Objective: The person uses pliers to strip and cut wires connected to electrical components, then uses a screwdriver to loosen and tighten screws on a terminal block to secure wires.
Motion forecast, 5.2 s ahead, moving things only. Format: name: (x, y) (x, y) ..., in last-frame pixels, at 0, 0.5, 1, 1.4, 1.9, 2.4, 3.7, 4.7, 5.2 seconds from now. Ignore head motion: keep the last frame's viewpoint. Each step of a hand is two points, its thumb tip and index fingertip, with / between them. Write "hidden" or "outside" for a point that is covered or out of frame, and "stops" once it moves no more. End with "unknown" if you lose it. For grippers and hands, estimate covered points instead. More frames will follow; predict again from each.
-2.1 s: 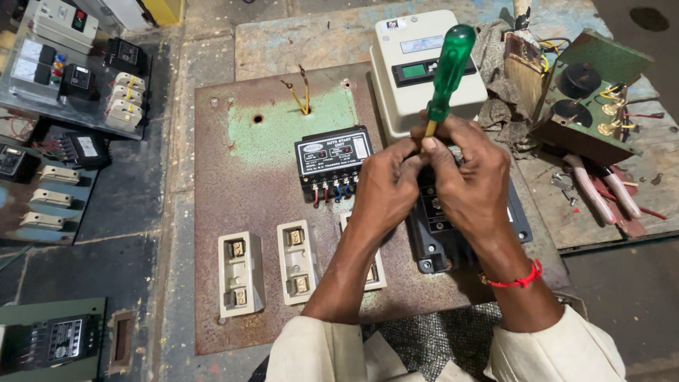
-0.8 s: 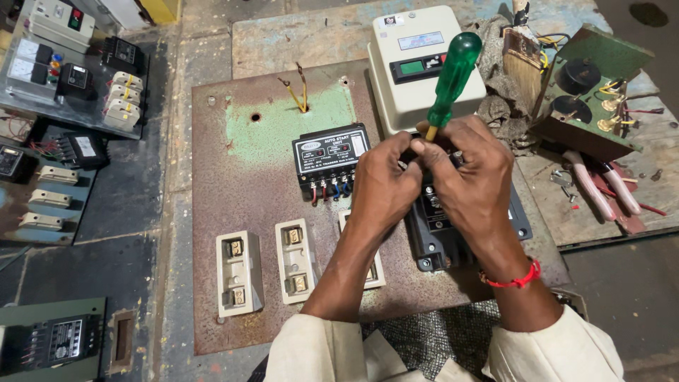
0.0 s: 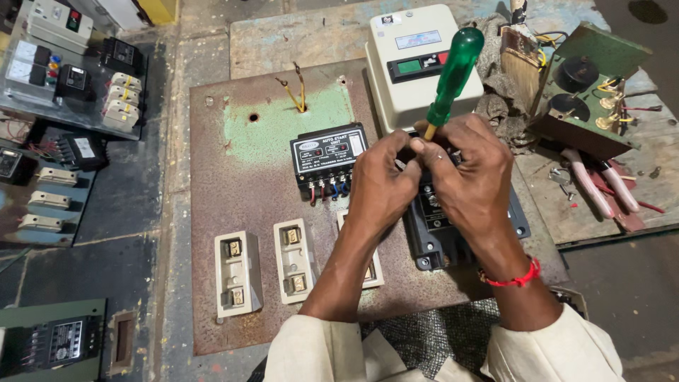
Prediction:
green-handled screwdriver with yellow shaft: (441, 105) (437, 109) (437, 105) (421, 104) (371, 104) (372, 105) (438, 109) (442, 117) (445, 121)
black ribbed cover with printed label: (459, 202) (459, 202) (459, 202) (459, 202) (454, 200) (455, 197) (469, 187) (458, 197) (463, 197)
left hand: (413, 160)/(417, 155) (415, 161)/(423, 152) (414, 156)/(425, 147) (422, 154)/(424, 149) (402, 140)/(394, 130) (399, 139)/(398, 133) (422, 154)/(416, 157) (440, 176)/(428, 153) (432, 172)/(421, 154)
right hand: (421, 142)/(424, 127) (420, 142)/(417, 126) (425, 141)/(422, 123) (431, 145)/(425, 113) (406, 242)/(462, 164) (420, 227)/(469, 161) (440, 212)/(485, 154) (429, 233)/(477, 163) (430, 238)/(479, 170)

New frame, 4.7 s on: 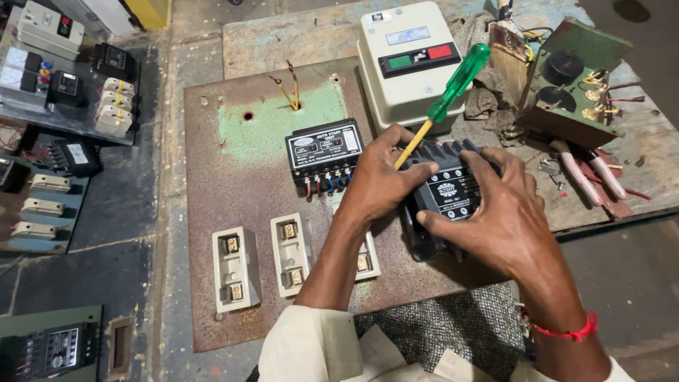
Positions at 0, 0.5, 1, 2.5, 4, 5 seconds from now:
green-handled screwdriver with yellow shaft: (437, 112) (440, 116) (440, 120) (431, 106) (595, 152) (591, 153)
black ribbed cover with printed label: (454, 189) (459, 189) (459, 192) (506, 94) (526, 87) (526, 87)
left hand: (436, 169)/(424, 147) (428, 165)/(417, 149) (420, 162)/(412, 154) (414, 143)/(422, 139) (419, 183)/(424, 178) (415, 185)/(416, 167)
right hand: (427, 225)/(472, 156) (428, 230)/(474, 163) (430, 235)/(474, 168) (497, 99)/(504, 78) (644, 119)/(628, 119) (645, 118)/(623, 122)

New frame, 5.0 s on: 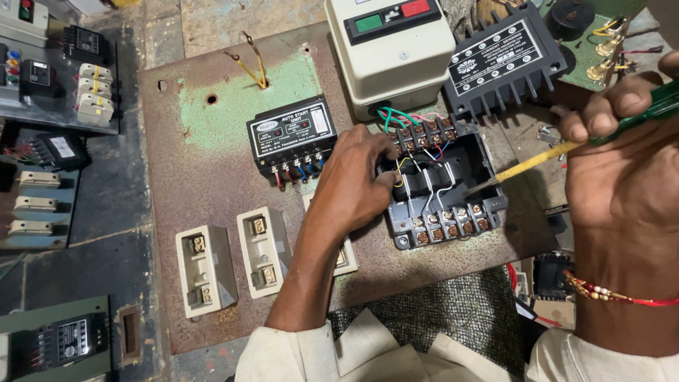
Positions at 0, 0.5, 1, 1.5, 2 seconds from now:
green-handled screwdriver with yellow shaft: (594, 139) (591, 141) (602, 152) (583, 170) (580, 179)
left hand: (392, 181)/(392, 160) (388, 179)/(391, 155) (445, 232)/(445, 195) (440, 250)/(437, 202) (439, 253)/(436, 205)
right hand: (664, 93)/(635, 99) (676, 93)/(643, 100) outside/(662, 110) (677, 134)/(635, 143) (665, 151)/(619, 158)

